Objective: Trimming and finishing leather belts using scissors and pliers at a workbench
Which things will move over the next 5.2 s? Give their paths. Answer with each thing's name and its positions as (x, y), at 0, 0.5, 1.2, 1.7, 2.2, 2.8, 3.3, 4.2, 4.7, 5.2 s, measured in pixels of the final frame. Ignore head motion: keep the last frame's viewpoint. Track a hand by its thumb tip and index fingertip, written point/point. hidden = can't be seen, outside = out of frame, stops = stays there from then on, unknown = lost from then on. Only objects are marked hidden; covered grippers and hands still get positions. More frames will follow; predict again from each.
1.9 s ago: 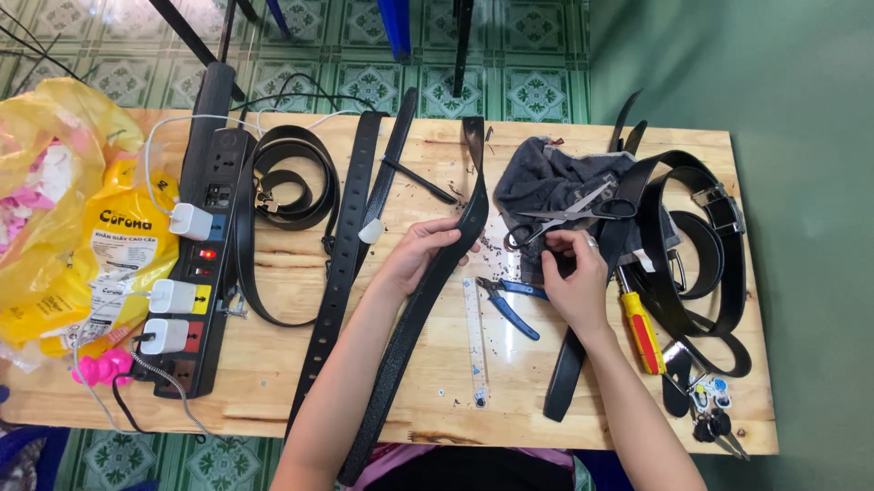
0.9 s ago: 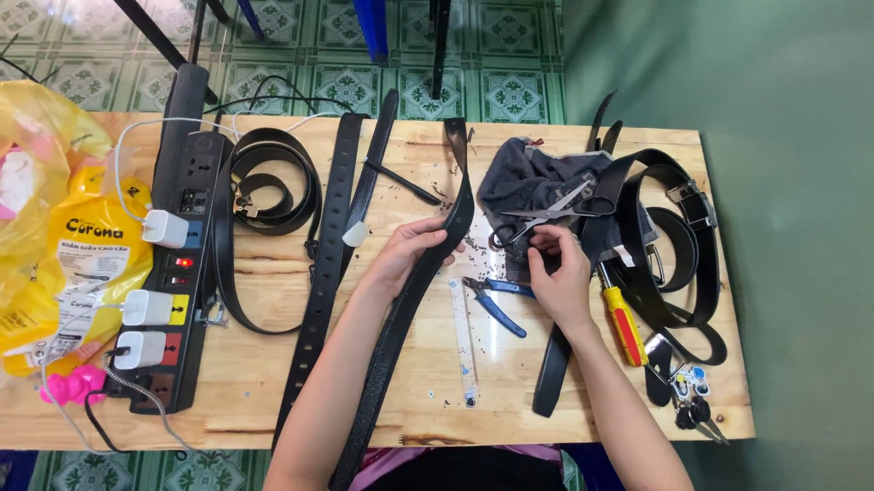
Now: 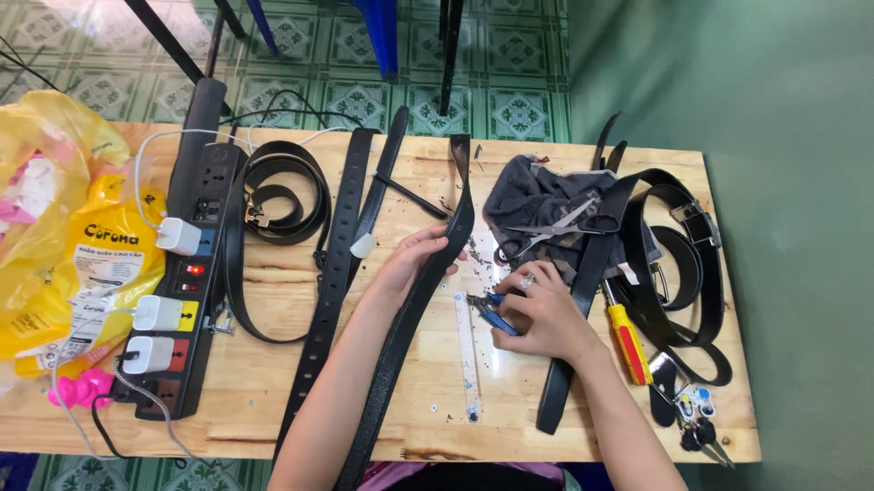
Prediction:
long black leather belt strap: (429, 278) (429, 281) (429, 282) (429, 283) (429, 283) (430, 286) (429, 288) (426, 300) (431, 290) (430, 291)
blue-handled cutting pliers: (494, 311) (505, 301) (516, 284) (510, 290) (516, 282) (516, 278) stops
left hand: (449, 242)/(458, 230) (448, 244)/(456, 230) (451, 244)/(460, 231) (450, 243)/(457, 229) (450, 246)/(460, 232) (452, 245)/(462, 233) (451, 246)/(463, 233) (459, 279)/(471, 254) (469, 275)/(469, 256) (470, 276)/(474, 254)
right hand: (490, 328)/(507, 316) (504, 320)/(500, 305) (527, 285)/(511, 286) (519, 294)/(507, 296) (538, 278)/(511, 290) (564, 276)/(514, 285) (575, 269)/(516, 288) (498, 290)/(519, 275) (498, 279)/(507, 254) (497, 281)/(504, 255)

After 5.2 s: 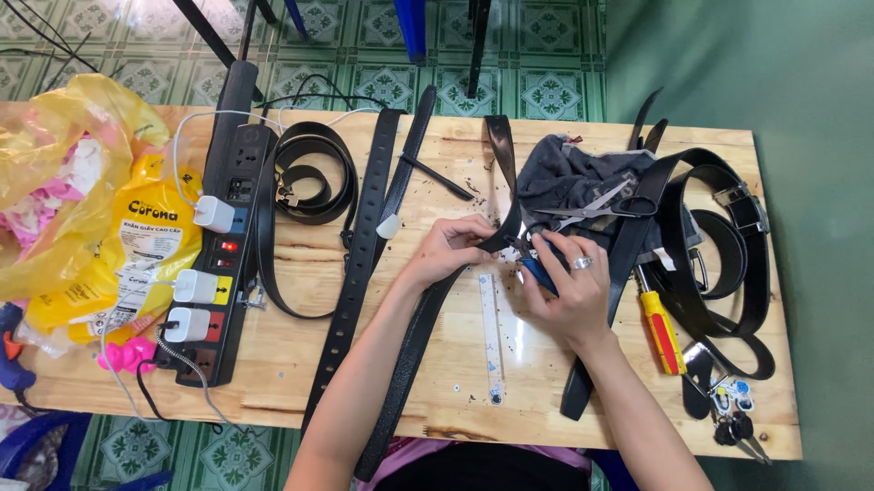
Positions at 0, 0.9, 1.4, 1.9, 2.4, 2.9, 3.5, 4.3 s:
left hand: (496, 259)/(501, 236) (492, 259)/(498, 239) (490, 256)/(496, 235) (492, 251)/(496, 227) (491, 246)/(493, 227) (493, 243)/(491, 218) (501, 248)/(489, 212) (492, 234)/(491, 222)

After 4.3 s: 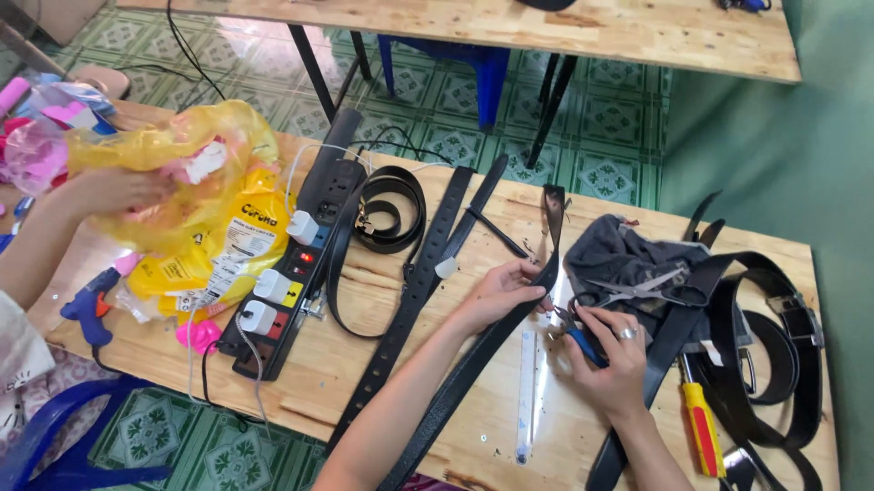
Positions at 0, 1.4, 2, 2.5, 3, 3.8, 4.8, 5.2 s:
left hand: (544, 291)/(544, 280) (544, 290)/(543, 279) (544, 289)/(544, 278) (543, 290)/(544, 279) (543, 290)/(543, 277) (542, 290)/(542, 275) (543, 289)/(542, 278) (529, 278)/(536, 270)

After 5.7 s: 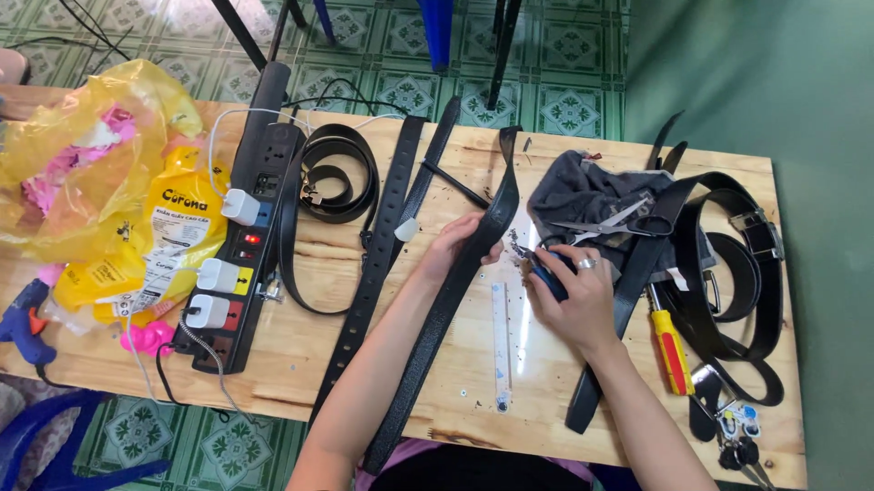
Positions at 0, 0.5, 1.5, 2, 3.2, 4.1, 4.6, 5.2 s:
blue-handled cutting pliers: (545, 271) (565, 265) (563, 269) (563, 265) (563, 269) (548, 276) stops
left hand: (478, 224)/(494, 218) (509, 243)/(529, 239) (508, 238)/(526, 231) (510, 241)/(529, 238) (512, 244)/(529, 238) (500, 232)/(505, 217) (519, 242)/(498, 203) (509, 238)/(497, 225)
right hand: (531, 273)/(536, 251) (546, 270)/(552, 249) (546, 271)/(548, 251) (548, 266)/(549, 248) (549, 269)/(548, 249) (533, 283)/(535, 262) stops

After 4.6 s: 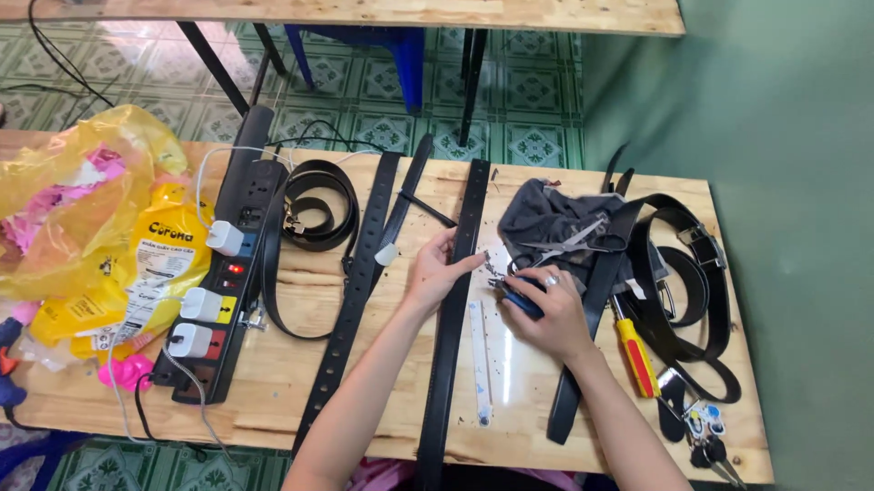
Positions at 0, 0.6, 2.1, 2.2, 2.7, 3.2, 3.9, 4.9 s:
blue-handled cutting pliers: (518, 293) (518, 293) (518, 295) (518, 293) (510, 304) (507, 306) (506, 307) (526, 288)
left hand: (491, 260)/(470, 226) (483, 258)/(471, 246) (489, 269)/(474, 251) (488, 269)/(474, 251) (489, 267)/(473, 250) (487, 266)/(473, 248) (484, 267)/(474, 253) (490, 274)/(476, 256)
right hand: (504, 300)/(504, 279) (506, 299)/(505, 279) (504, 299)/(505, 279) (504, 298)/(505, 277) (496, 310)/(494, 293) (493, 313)/(490, 298) (493, 316)/(491, 295) (513, 290)/(517, 271)

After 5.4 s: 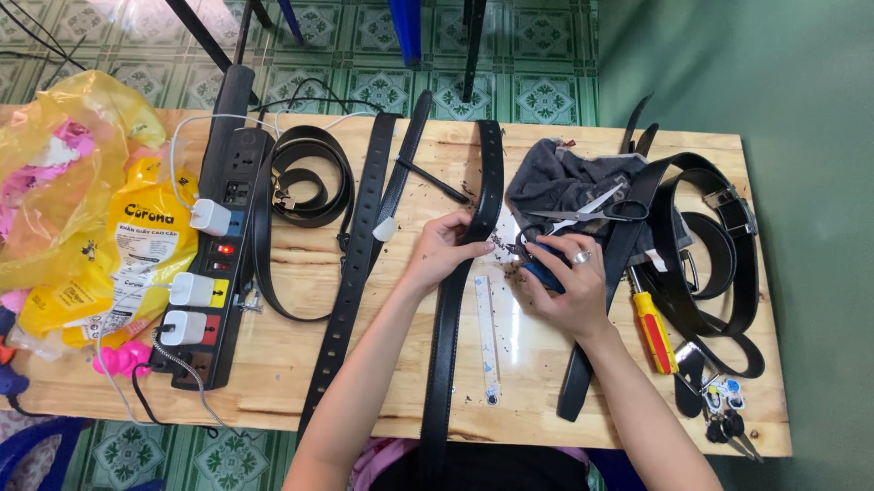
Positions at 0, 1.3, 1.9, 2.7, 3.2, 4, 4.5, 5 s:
long black leather belt strap: (455, 277) (448, 281) (453, 295) (458, 295) (460, 292) (454, 277) (451, 281) (448, 286)
left hand: (497, 250)/(484, 231) (496, 244)/(482, 235) (504, 263)/(510, 252) (500, 259)/(506, 243) (501, 258)/(507, 245) (486, 235)/(487, 214) (499, 243)/(502, 234) (500, 247)/(504, 233)

